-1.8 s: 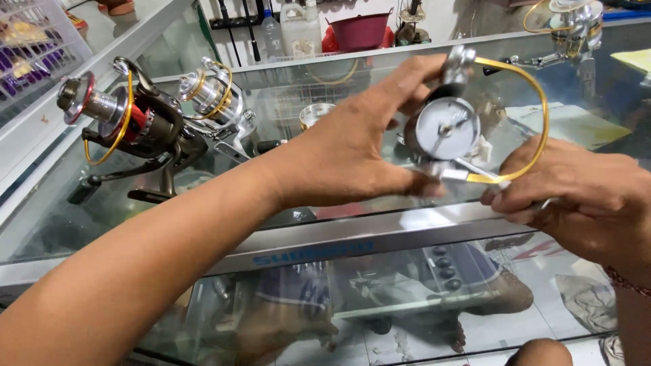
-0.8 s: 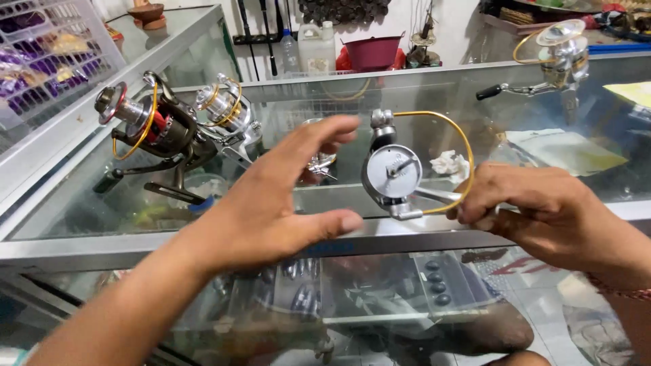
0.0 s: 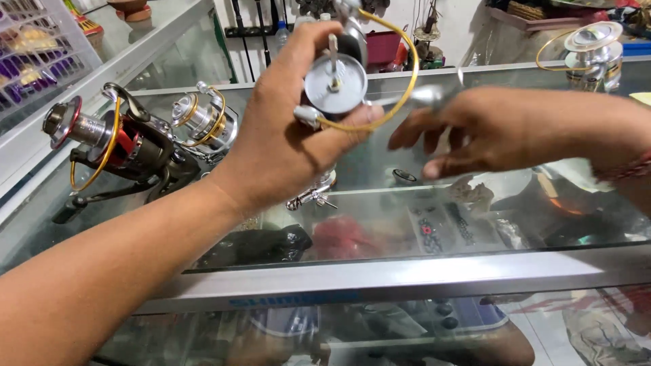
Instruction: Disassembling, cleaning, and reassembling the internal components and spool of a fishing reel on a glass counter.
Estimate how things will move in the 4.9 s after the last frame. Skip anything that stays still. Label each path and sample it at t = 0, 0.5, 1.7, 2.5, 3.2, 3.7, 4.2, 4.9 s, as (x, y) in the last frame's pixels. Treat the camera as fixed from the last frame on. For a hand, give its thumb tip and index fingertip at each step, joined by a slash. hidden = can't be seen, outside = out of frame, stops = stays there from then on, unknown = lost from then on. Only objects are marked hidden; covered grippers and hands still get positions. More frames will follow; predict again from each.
silver fishing reel body with gold bail wire: (337, 81) (301, 81) (292, 76) (319, 104) (341, 127) (347, 132) (349, 135) (350, 140)
silver and gold spool: (314, 156) (314, 156) (323, 156) (450, 94) (437, 111) (422, 132) (430, 123) (425, 135)
left hand: (381, 113)/(354, 47) (341, 98)/(309, 43) (332, 92)/(297, 39) (349, 123)/(324, 65) (357, 139)/(353, 82) (361, 144)/(362, 91) (351, 148)/(362, 90) (314, 110)/(384, 88)
right hand: (423, 175)/(395, 151) (400, 201)/(378, 183) (329, 173)/(326, 152) (437, 114)/(452, 74) (410, 158)/(441, 76) (402, 183)/(408, 106) (408, 181)/(416, 102) (445, 109)/(407, 112)

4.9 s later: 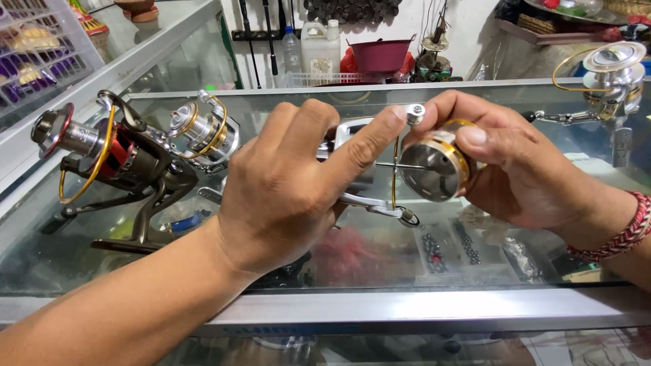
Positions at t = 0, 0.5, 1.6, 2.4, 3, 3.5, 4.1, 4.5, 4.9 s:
silver fishing reel body with gold bail wire: (356, 163) (360, 165) (341, 159) (350, 172) (345, 176) (349, 181) (347, 175) stops
silver and gold spool: (439, 164) (437, 170) (379, 163) (376, 169) (373, 176) (381, 179) (395, 177) (460, 127) (449, 163)
left hand: (319, 128)/(395, 110) (342, 131)/(401, 114) (355, 175)/(371, 116) (377, 198)/(372, 159) (382, 208)/(368, 173) (393, 212)/(375, 159) (353, 199)/(363, 167) (348, 196)/(354, 159) (349, 200)/(356, 158)
right hand: (462, 136)/(418, 134) (460, 143)/(419, 140) (409, 202)/(402, 143) (401, 193)/(382, 151) (409, 196)/(394, 141) (398, 216)/(377, 154) (412, 203)/(396, 155) (454, 130)/(447, 98) (431, 170)/(421, 131)

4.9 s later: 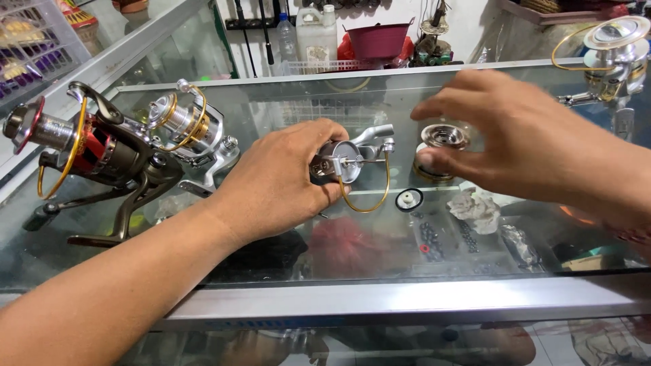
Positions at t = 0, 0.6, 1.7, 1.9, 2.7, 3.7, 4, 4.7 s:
silver fishing reel body with gold bail wire: (340, 163) (342, 164) (349, 171) stops
small red washer: (425, 248) (423, 247) (403, 172) (399, 172) (386, 171) hidden hidden hidden
left hand: (338, 191)/(345, 148) (336, 192)/(343, 148) (342, 200)/(353, 155) stops
right hand: (422, 159)/(412, 117) (426, 256)/(420, 258) (413, 170)/(407, 172) (407, 172)/(398, 171) (409, 167)/(389, 170) (410, 176)/(389, 183) (404, 178)/(388, 179) (410, 173)/(391, 168)

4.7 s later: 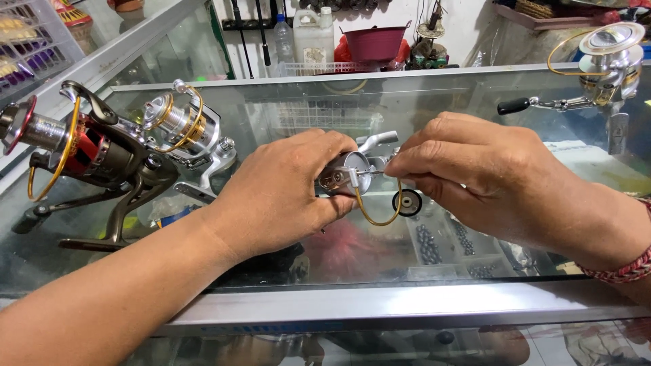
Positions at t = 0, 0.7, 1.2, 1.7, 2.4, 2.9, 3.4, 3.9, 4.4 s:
silver fishing reel body with gold bail wire: (349, 173) (352, 174) (355, 178) (357, 183) (346, 166) (353, 177) (358, 194) (351, 182) (342, 169)
silver and gold spool: hidden hidden hidden hidden (438, 154) (429, 142) (418, 157) (402, 157) (382, 166)
small red washer: hidden hidden hidden hidden (368, 155) (380, 162) hidden hidden hidden
left hand: (347, 199)/(353, 159) (351, 205)/(355, 162) (352, 207)/(356, 166) (356, 208)/(357, 170) (356, 194)/(338, 167) (365, 200)/(347, 162) (364, 210)/(337, 181) (360, 210)/(347, 163) (352, 197)/(358, 157)
right hand: (409, 176)/(390, 171) (413, 166)/(396, 163) (404, 176)/(397, 175) (401, 194)/(381, 183) (416, 172)/(402, 137) (453, 101)/(401, 102) (442, 125)/(390, 113) (410, 195)/(394, 122) (403, 204)/(382, 135)

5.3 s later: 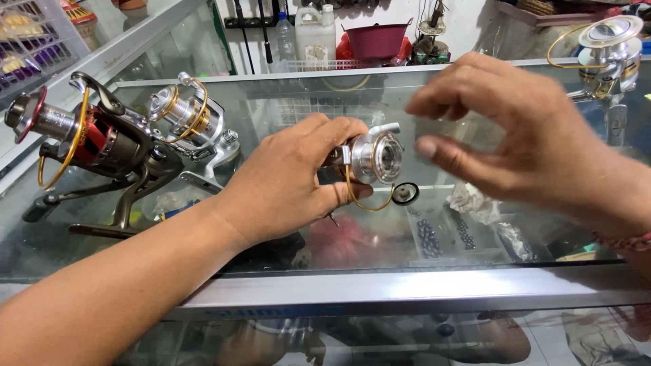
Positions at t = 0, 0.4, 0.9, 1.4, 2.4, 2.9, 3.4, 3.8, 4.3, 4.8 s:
silver fishing reel body with gold bail wire: (344, 160) (341, 152) (343, 154) (346, 149) (364, 155) (359, 156) stops
silver and gold spool: (376, 158) (372, 152) (377, 152) (380, 145) (391, 148) stops
round black and silver drag knob: (405, 193) (405, 187) (412, 142) (407, 143) (411, 144) (408, 146) stops
left hand: (366, 192)/(364, 138) (362, 184)/(354, 138) (355, 182)/(357, 137) (360, 180)/(354, 139) (378, 185)/(364, 141) (373, 184)/(365, 146) stops
right hand: (421, 148)/(415, 117) (401, 208)/(392, 185) (408, 152)/(396, 130) (415, 145)/(411, 129) (418, 146)/(407, 124) (426, 159)/(423, 135) (426, 161)/(425, 140) (443, 156)/(421, 141) (436, 153)/(424, 141) (425, 160)/(419, 145)

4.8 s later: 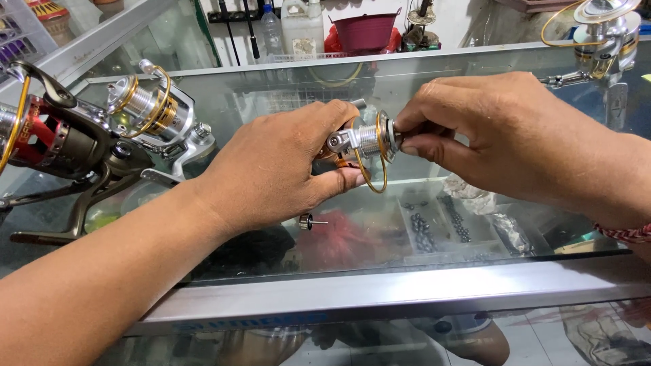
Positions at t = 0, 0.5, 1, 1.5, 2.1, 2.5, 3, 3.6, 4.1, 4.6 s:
right hand: (412, 147)/(404, 131) (400, 136)/(429, 151) (413, 146)/(396, 125) (395, 135)/(437, 148) (416, 151)/(419, 135) (403, 143)/(430, 129) (420, 145)/(402, 123) (414, 139)/(420, 135) (398, 125)/(426, 145) (416, 139)/(413, 128)

